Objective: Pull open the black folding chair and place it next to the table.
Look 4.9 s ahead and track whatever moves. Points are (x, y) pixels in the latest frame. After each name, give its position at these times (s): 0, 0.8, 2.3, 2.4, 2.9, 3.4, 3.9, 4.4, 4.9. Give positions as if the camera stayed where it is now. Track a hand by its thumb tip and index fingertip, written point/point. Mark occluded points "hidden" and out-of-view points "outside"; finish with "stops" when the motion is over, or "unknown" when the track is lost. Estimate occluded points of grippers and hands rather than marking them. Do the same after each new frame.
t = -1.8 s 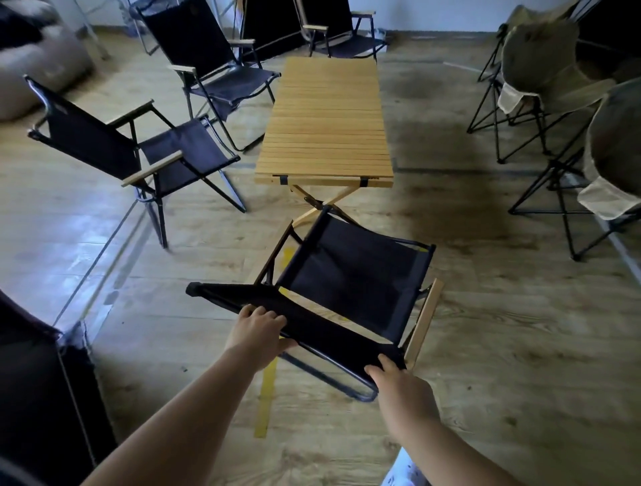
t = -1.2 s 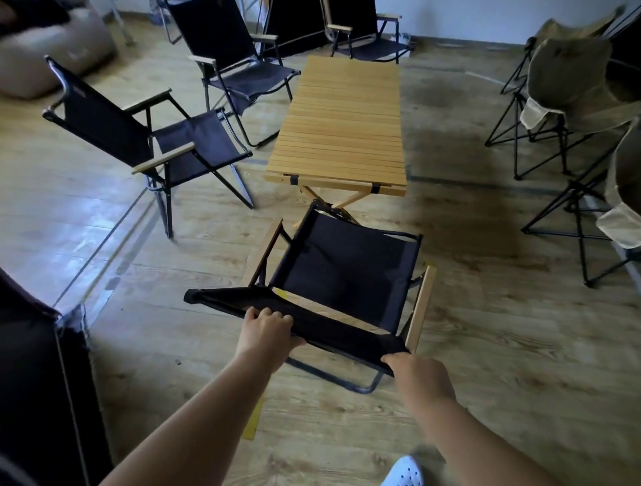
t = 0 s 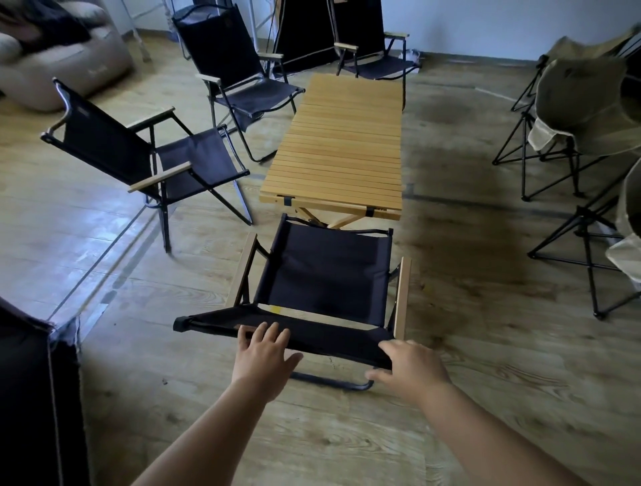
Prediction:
left hand: (301, 347)/(288, 325) (421, 292)/(408, 269) (471, 102)/(460, 99) (477, 94)/(466, 93) (488, 55)/(477, 57) (478, 37)/(468, 42) (461, 2)/(454, 6) outside outside
right hand: (367, 369)/(381, 350) (494, 301)/(495, 280) (542, 100)/(543, 95) (543, 90)/(545, 86) (551, 45)/(550, 45) (529, 24)/(529, 24) outside outside outside

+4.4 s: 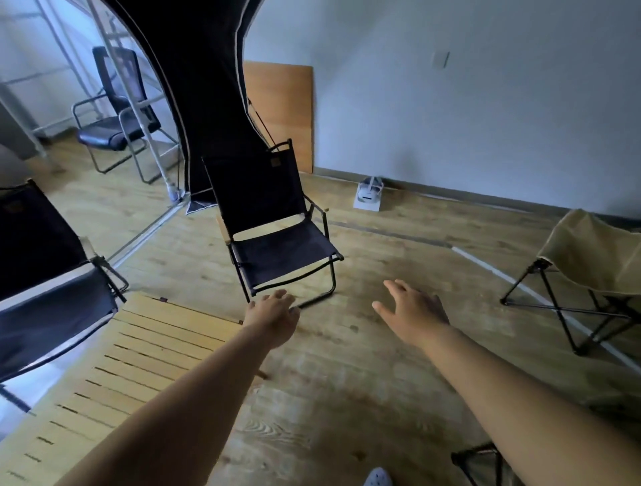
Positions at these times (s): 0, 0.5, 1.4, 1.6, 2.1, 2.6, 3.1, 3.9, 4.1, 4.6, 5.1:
left hand: (297, 306)/(295, 299) (341, 236)/(335, 234) (324, 154)/(317, 156) (326, 146)/(319, 149) (322, 143)/(315, 149) (283, 138)/(278, 145) (265, 139)/(261, 147) (275, 147)/(273, 156) (263, 148)/(262, 157) (266, 158)/(267, 168) (267, 148)/(274, 162)
right hand: (375, 299)/(386, 279) (401, 219)/(405, 209) (363, 133)/(362, 130) (361, 124)/(359, 124) (345, 114)/(338, 112) (299, 106)/(291, 105) (264, 109)/(254, 110) (248, 121)/(235, 125) (239, 124)/(226, 127) (241, 151)/(233, 159) (248, 152)/(242, 165)

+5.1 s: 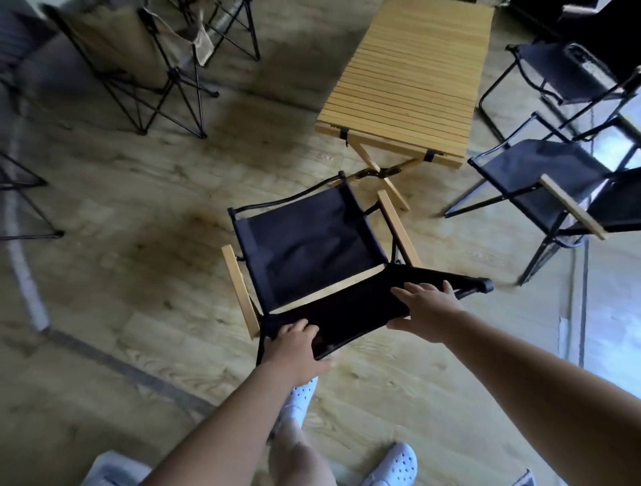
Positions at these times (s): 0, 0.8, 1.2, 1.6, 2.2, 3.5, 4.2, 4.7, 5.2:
black folding chair with wooden armrests: (325, 276) (338, 256) (363, 241) (363, 238) (361, 239) (380, 239) stops
left hand: (336, 359)/(316, 325) (307, 305)/(307, 303) (301, 250)/(310, 251) (305, 251)/(304, 254) (340, 238)/(334, 230) (604, 242)/(589, 238) outside outside outside
right hand: (384, 320)/(391, 285) (396, 295)/(401, 297) (389, 272)/(394, 278) (391, 273)/(392, 276) (402, 265)/(418, 267) outside outside outside outside

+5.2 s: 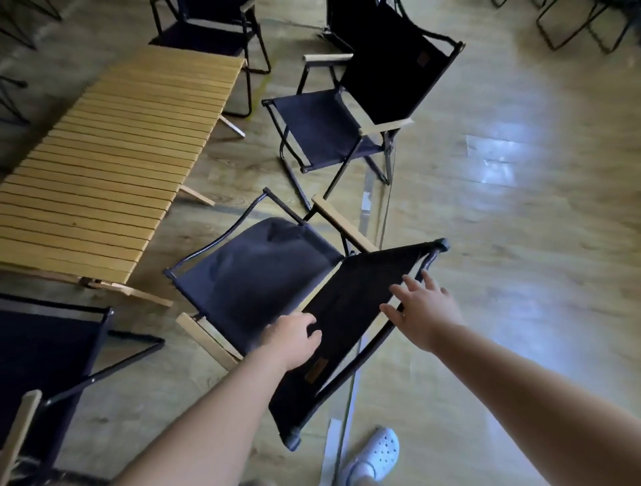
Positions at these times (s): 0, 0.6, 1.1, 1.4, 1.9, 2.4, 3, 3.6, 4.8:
black folding chair with wooden armrests: (306, 301) (300, 293) (298, 286) (303, 272) (309, 254) (300, 240) (283, 232) stops
left hand: (318, 330)/(313, 320) (361, 372)/(340, 341) (371, 337)/(352, 316) (388, 291)/(365, 284) (396, 266)/(382, 247) (385, 234)/(367, 218) (371, 197)/(338, 199) (405, 110)/(383, 117) (434, 9)/(416, 20)
right hand: (383, 301)/(392, 286) (403, 311)/(394, 291) (413, 268)/(394, 269) (415, 231)/(398, 236) (420, 187)/(405, 196) (397, 161)/(384, 168) (377, 160)/(349, 156) (426, 61)/(410, 59) outside

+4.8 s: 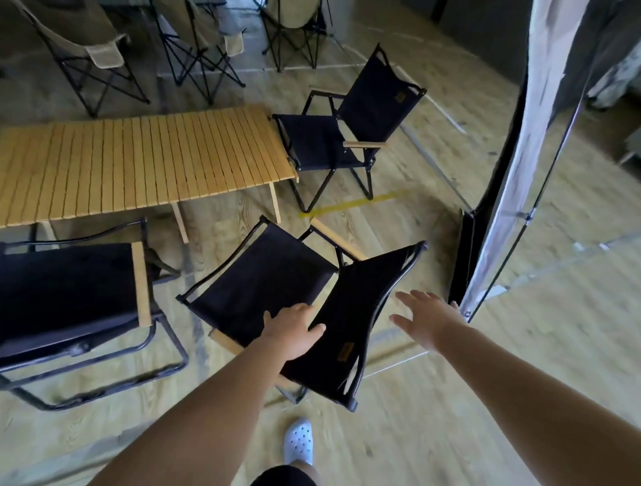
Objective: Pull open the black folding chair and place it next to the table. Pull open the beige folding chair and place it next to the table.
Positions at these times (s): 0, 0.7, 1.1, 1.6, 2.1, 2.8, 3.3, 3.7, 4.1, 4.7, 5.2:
black folding chair with wooden armrests: (306, 301) (303, 305) (297, 306) (293, 304) (278, 288) (260, 272) (259, 271) (235, 258) stops
left hand: (323, 322)/(315, 307) (371, 310)/(345, 305) (376, 344)/(352, 335) (353, 347)/(347, 344) (284, 331)/(285, 327) (212, 305)/(229, 301) (249, 285)/(233, 272) (295, 298)/(283, 278) (429, 337)/(413, 314) (582, 318)/(559, 306) (600, 243)/(585, 233)
right hand: (391, 311)/(396, 288) (392, 281)/(373, 260) (398, 287)/(380, 277) (401, 274)/(384, 273) (368, 284)/(350, 277) (324, 279)/(309, 266) (311, 270)/(309, 254) (369, 277)/(364, 256) (501, 321)/(489, 296) outside outside

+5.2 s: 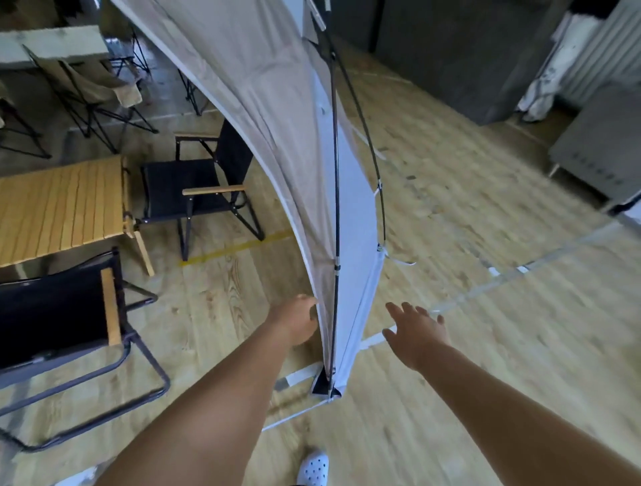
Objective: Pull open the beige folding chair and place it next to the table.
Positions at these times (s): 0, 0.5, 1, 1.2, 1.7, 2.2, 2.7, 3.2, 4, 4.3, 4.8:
left hand: (314, 315)/(316, 299) (372, 240)/(368, 230) (417, 189)/(408, 183) (422, 173)/(414, 168) (410, 120)/(402, 119) (394, 92)/(385, 91) (389, 70)/(380, 71) (352, 49)/(345, 51) (293, 24)/(286, 26) (279, 18)/(273, 20) (241, 11)/(236, 13)
right hand: (385, 326)/(389, 302) (416, 238)/(414, 225) (459, 179)/(454, 175) (455, 163)/(449, 157) (435, 107)/(430, 102) (413, 81)/(405, 77) (404, 58)/(397, 57) (367, 42)/(360, 40) (305, 15)/(298, 13) (291, 8)/(284, 6) (257, 5)/(253, 6)

